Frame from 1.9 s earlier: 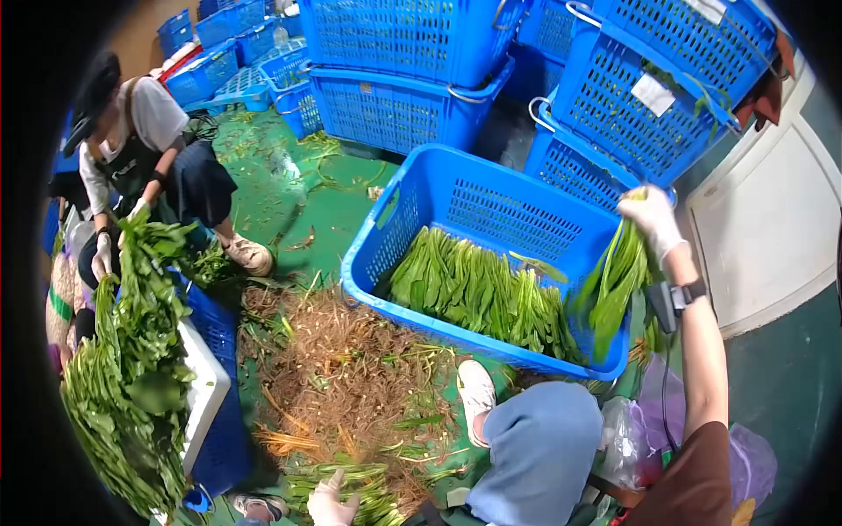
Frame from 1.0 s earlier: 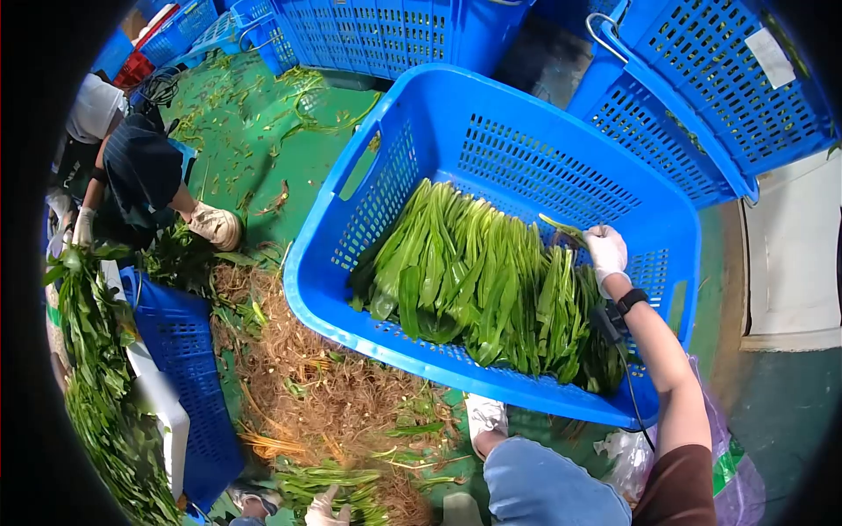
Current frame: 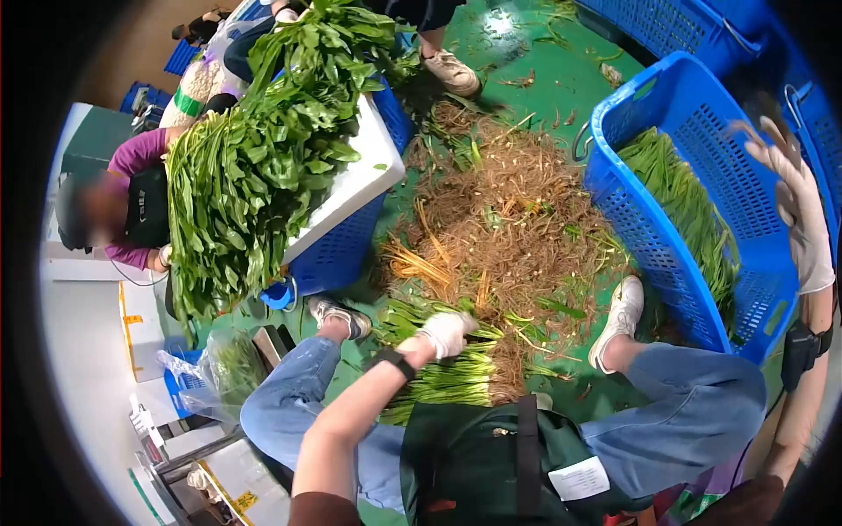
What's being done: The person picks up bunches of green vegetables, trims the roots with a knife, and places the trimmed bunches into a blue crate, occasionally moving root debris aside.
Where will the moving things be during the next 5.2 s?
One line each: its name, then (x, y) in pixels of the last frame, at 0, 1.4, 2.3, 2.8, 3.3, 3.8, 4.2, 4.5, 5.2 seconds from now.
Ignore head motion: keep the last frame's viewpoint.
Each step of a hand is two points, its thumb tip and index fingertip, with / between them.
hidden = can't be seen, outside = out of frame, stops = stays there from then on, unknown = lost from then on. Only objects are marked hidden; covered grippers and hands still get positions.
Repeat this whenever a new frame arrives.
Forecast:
bunch of long green leaves: (441, 334) (381, 371) (395, 418) (392, 427) (385, 432) (391, 430) (402, 434) stops
small knife: hidden (529, 256) (385, 357) (415, 351) (423, 349) (430, 346) (460, 354) (512, 319) (455, 363)
left hand: (462, 335)/(475, 326) (357, 321)/(385, 292) (367, 331)/(394, 333) (401, 356)/(416, 356) (400, 375)/(424, 374) (428, 384)/(437, 390) (451, 412)/(463, 399) (438, 395)/(453, 368) (428, 395)/(451, 399)
right hand: (788, 157)/(772, 136) (536, 289)/(529, 251) (418, 388)/(403, 353) (440, 379)/(441, 354) (478, 349)/(471, 324) (450, 372)/(444, 323) (450, 372)/(455, 335) (463, 344)/(474, 329) (463, 384)/(459, 339)

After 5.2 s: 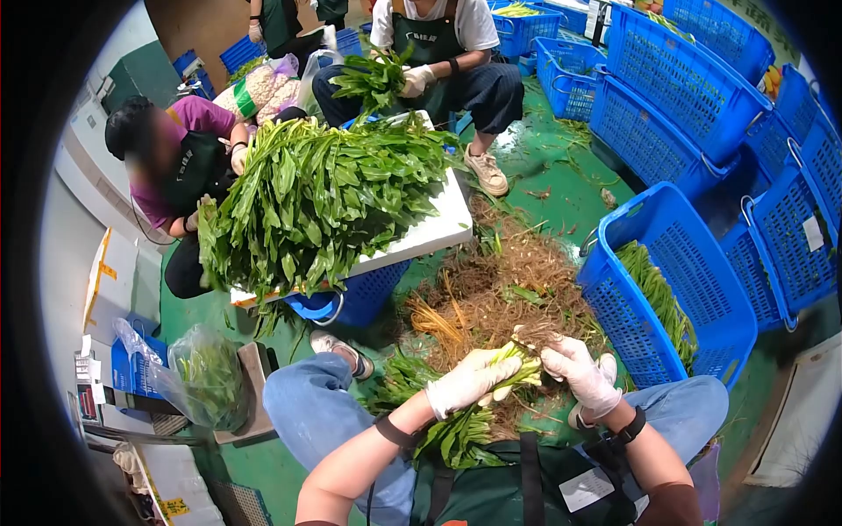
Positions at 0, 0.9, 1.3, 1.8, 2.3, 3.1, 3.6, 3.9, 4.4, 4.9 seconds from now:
bunch of long green leaves: (479, 405) (471, 394) (466, 391) (473, 395) (475, 403) (612, 301) (730, 354) (672, 375) hidden hidden
small knife: (529, 347) (548, 338) (558, 333) (559, 310) (533, 331) (744, 233) hidden hidden hidden hidden
left hand: (519, 360)/(522, 376) (521, 373)/(522, 353) (521, 369)/(516, 346) (519, 366)/(523, 351) (518, 371)/(524, 367) (506, 363)/(510, 313) (477, 362)/(483, 346) (471, 357)/(475, 342) (476, 396)/(483, 383) (472, 421)/(470, 400)
right hand: (540, 355)/(527, 337) (547, 344)/(542, 337) (544, 348)/(535, 326) (557, 333)/(544, 327) (544, 340)/(527, 329) (702, 242)/(706, 243) (746, 302)/(750, 305) (674, 345)/(675, 347) (716, 328)/(720, 328) (716, 273)/(713, 249)

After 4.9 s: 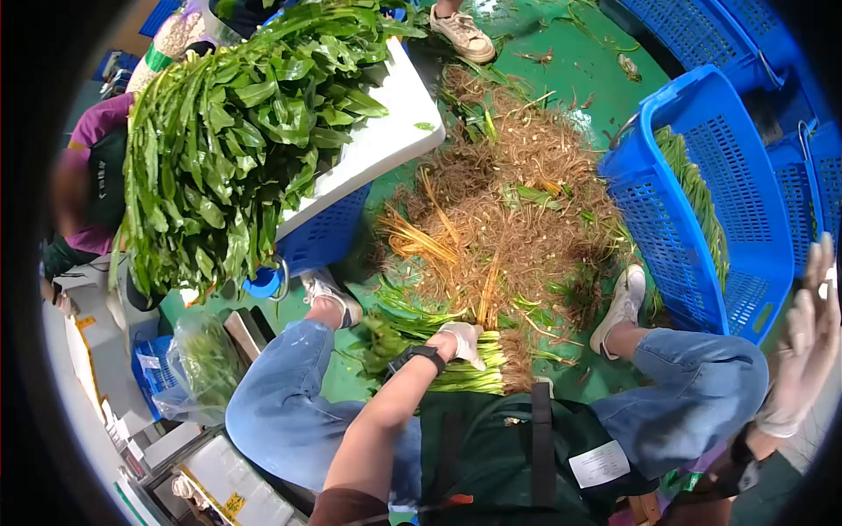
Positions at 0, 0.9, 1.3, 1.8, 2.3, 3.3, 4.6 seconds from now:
bunch of long green leaves: (441, 346) (395, 398) (400, 492) (424, 485) (457, 472) (443, 480) (453, 493)
small knife: hidden (701, 333) (614, 385) (513, 423) (524, 426) (545, 433) (543, 411)
left hand: (481, 369)/(476, 335) (434, 364)/(436, 357) (452, 479)/(452, 461) (484, 462)/(485, 452) (512, 435)/(520, 413) (512, 442)/(512, 434) (527, 459)/(529, 453)
right hand: (824, 292)/(824, 242) (679, 367)/(661, 341) (510, 486)/(506, 483) (520, 428)/(522, 424) (569, 455)/(573, 429) (559, 441)/(561, 436) (558, 419)/(562, 416)

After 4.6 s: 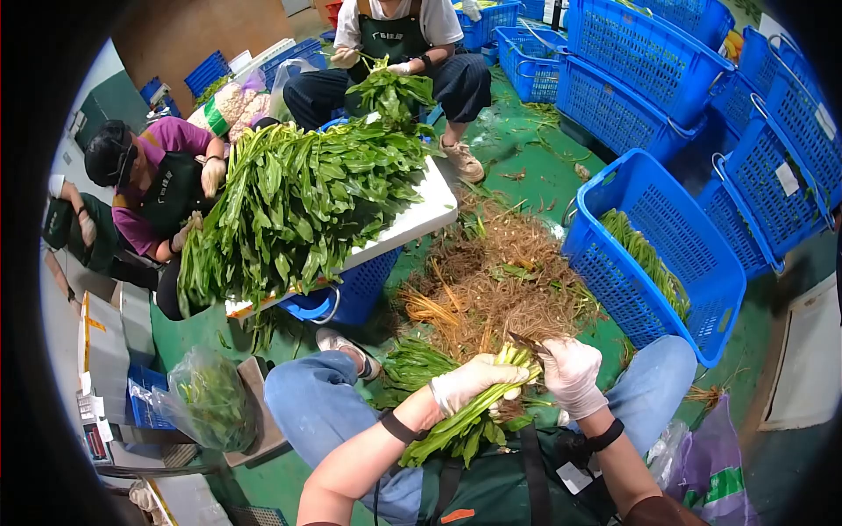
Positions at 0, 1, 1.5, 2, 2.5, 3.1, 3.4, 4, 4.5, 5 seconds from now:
bunch of long green leaves: (474, 410) (450, 376) (488, 398) (477, 390) (470, 412) (479, 400) (482, 392) (481, 398) (483, 405) (481, 409)
small knife: (530, 345) (522, 316) (517, 299) (562, 306) hidden hidden hidden hidden hidden hidden
left hand: (526, 372)/(527, 378) (535, 361)/(513, 335) (515, 353)/(522, 343) (516, 348)/(517, 329) (519, 362)/(530, 338) (512, 354)/(523, 344) (519, 356)/(524, 344) (522, 362)/(528, 353) (501, 363)/(521, 365) (498, 371)/(526, 373)
right hand: (542, 353)/(543, 343) (513, 318)/(537, 311) (491, 311)/(508, 294) (534, 323)/(554, 294) (541, 323)/(546, 323) (542, 320)/(546, 316) (571, 331)/(574, 319) (541, 368)/(545, 366) (537, 358)/(539, 352) (540, 356)/(537, 351)

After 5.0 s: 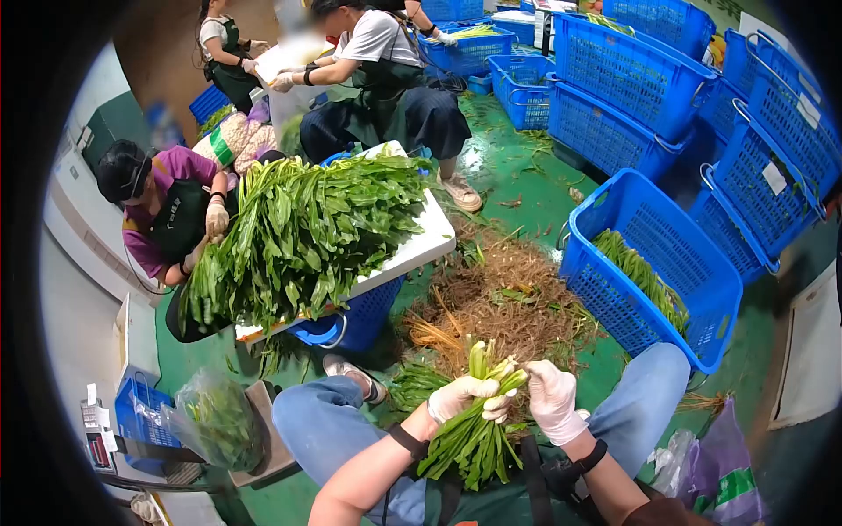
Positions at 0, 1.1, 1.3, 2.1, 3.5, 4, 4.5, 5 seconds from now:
bunch of long green leaves: (479, 418) (477, 413) (483, 413) (473, 421) (469, 425) (443, 389) (743, 222) (661, 326)
small knife: hidden (561, 330) (560, 330) hidden (544, 357) hidden hidden hidden
left hand: (493, 383)/(520, 385) (512, 401)/(524, 375) (518, 399)/(529, 367) (502, 410)/(525, 378) (494, 406)/(510, 371) (515, 387)/(499, 339) (503, 362)/(505, 330) (463, 367)/(462, 344)
right hand: (532, 369)/(529, 365) (535, 342)/(536, 344) (540, 342)/(538, 341) (564, 357)/(556, 354) (518, 359)/(519, 360) (478, 382)/(504, 344) (783, 219)/(787, 218) (669, 308)/(669, 310)

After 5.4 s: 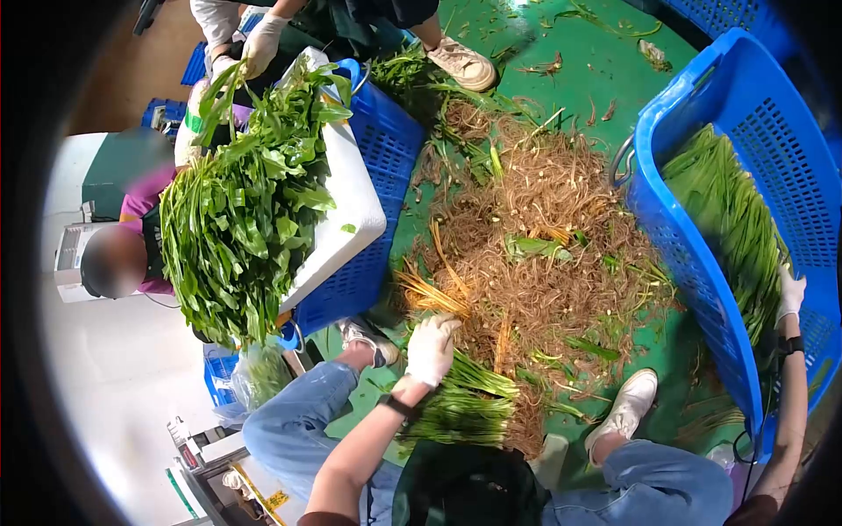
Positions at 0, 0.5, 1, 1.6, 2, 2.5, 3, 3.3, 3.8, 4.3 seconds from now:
bunch of long green leaves: hidden (454, 379) (366, 483) outside (403, 520) (402, 516) outside outside (400, 506) (392, 516)
small knife: hidden hidden hidden hidden hidden (443, 492) (444, 500) (431, 504) (411, 509) (455, 515)
left hand: (451, 340)/(458, 326) (495, 382)/(497, 370) (368, 465)/(393, 443) (365, 521)/(402, 515) (408, 507)/(432, 493) (413, 501)/(431, 491) outside/(426, 524) outside (440, 509)/(441, 493) (442, 511)/(377, 493)

